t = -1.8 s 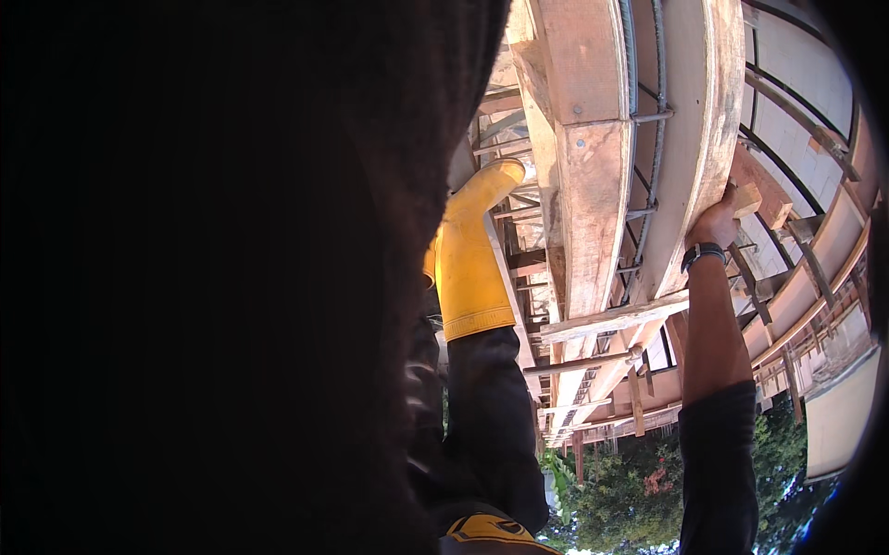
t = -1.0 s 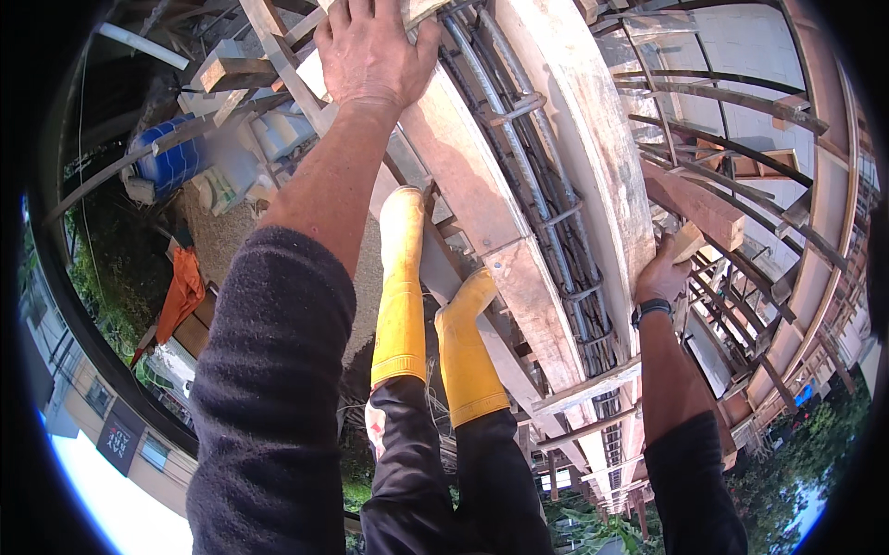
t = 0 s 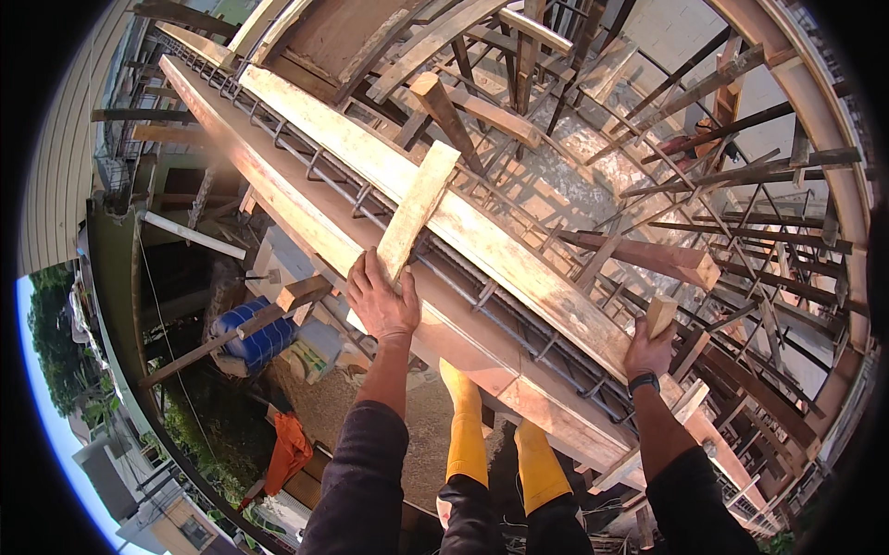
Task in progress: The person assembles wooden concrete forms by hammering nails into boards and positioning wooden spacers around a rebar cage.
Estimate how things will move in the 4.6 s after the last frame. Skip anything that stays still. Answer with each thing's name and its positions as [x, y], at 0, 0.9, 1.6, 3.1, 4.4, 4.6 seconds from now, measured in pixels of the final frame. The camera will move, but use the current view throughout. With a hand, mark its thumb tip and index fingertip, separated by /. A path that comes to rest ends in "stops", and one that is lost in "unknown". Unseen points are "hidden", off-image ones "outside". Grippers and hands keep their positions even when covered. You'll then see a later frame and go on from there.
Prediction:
long flat wooden slat: [408, 225] [423, 222] [429, 240] [267, 134] stops
short wooden spacer block: [658, 316] [665, 311] [532, 197] [542, 204] [343, 187] [338, 189]
left hand: [409, 269]/[373, 246] [413, 273]/[377, 248] [426, 281]/[392, 256] [274, 160]/[249, 160] stops
right hand: [646, 315]/[667, 324] [639, 309]/[668, 306] [507, 193]/[553, 197] [517, 207]/[556, 207] [325, 190]/[347, 190] [323, 191]/[345, 189]

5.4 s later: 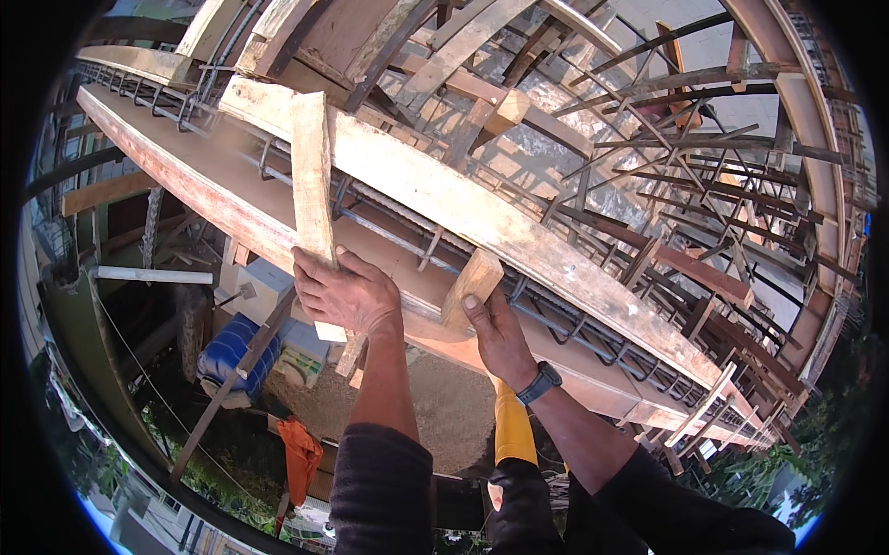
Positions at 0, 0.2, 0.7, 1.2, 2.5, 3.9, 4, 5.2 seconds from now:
long flat wooden slat: [314, 205] [313, 207] [314, 208] [315, 210] [352, 198] [445, 230] [448, 229] [618, 339]
short wooden spacer block: [471, 290] [470, 290] [471, 289] [570, 175] [561, 181] [544, 189] [558, 187] [680, 302]
left hand: [337, 247]/[289, 250] [338, 247]/[290, 250] [341, 251]/[292, 251] [346, 249]/[297, 251] [359, 246]/[319, 221] [447, 275]/[389, 251] [445, 273]/[387, 251] [594, 384]/[579, 357]
right hand: [466, 298]/[470, 270] [465, 298]/[469, 269] [469, 291]/[470, 272] [563, 180]/[573, 174] [545, 191]/[578, 181] [562, 167]/[578, 156] [582, 171]/[590, 158] [673, 308]/[683, 308]

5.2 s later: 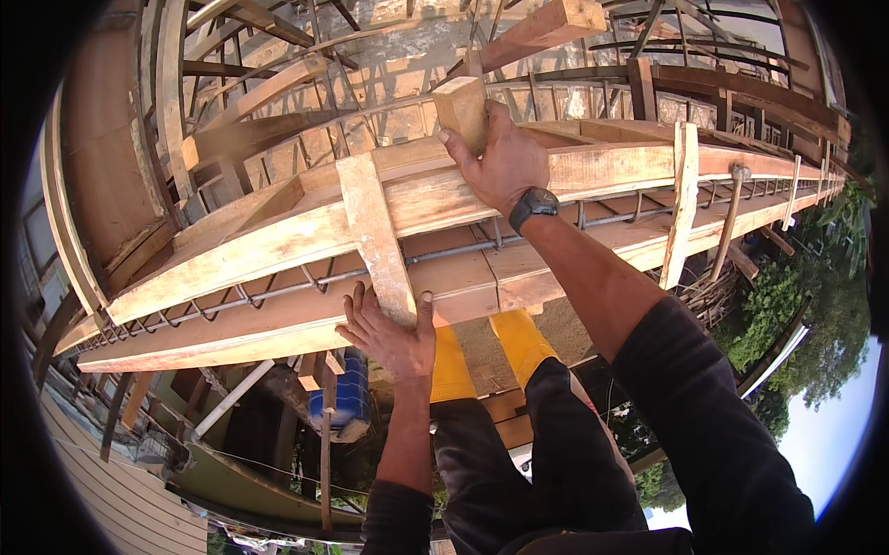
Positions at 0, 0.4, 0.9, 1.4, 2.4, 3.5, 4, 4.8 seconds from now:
long flat wooden slat: [378, 243] [387, 246] [383, 248] [394, 255] stops
short wooden spacer block: [463, 114] [458, 115] [453, 115] [462, 115] [448, 267] stops
left hand: [424, 296]/[364, 287] [400, 301]/[375, 282] [396, 287]/[381, 280] [276, 191]/[261, 189] [288, 174]/[270, 175] [293, 172]/[268, 169] [293, 172]/[276, 184] [283, 174]/[270, 187]
right hand: [446, 136]/[491, 112] [443, 139]/[485, 116] [437, 137]/[480, 116] [447, 137]/[487, 113] [451, 281]/[459, 239] [463, 217]/[453, 251] [463, 219]/[444, 238] [477, 225]/[443, 240]

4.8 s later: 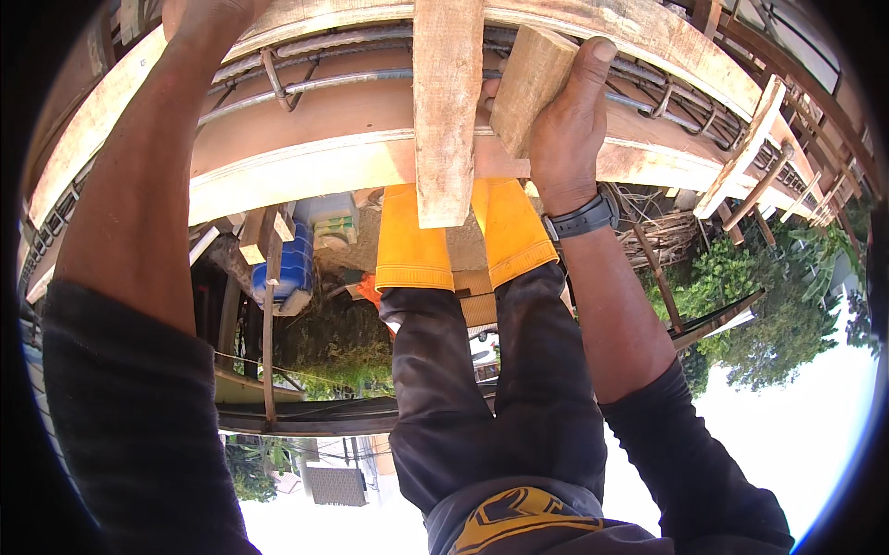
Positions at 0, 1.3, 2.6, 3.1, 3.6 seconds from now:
short wooden spacer block: [531, 89] [503, 77] [495, 88] stops
wooden-handled hammer: [760, 186] [760, 186] [760, 186] [760, 186] [762, 167]
left hand: outside outside outside outside/[236, 9] outside
right hand: [606, 44]/[513, 55] [548, 35]/[509, 71] [480, 106]/[540, 70] [714, 181]/[727, 184] [748, 182]/[748, 189]

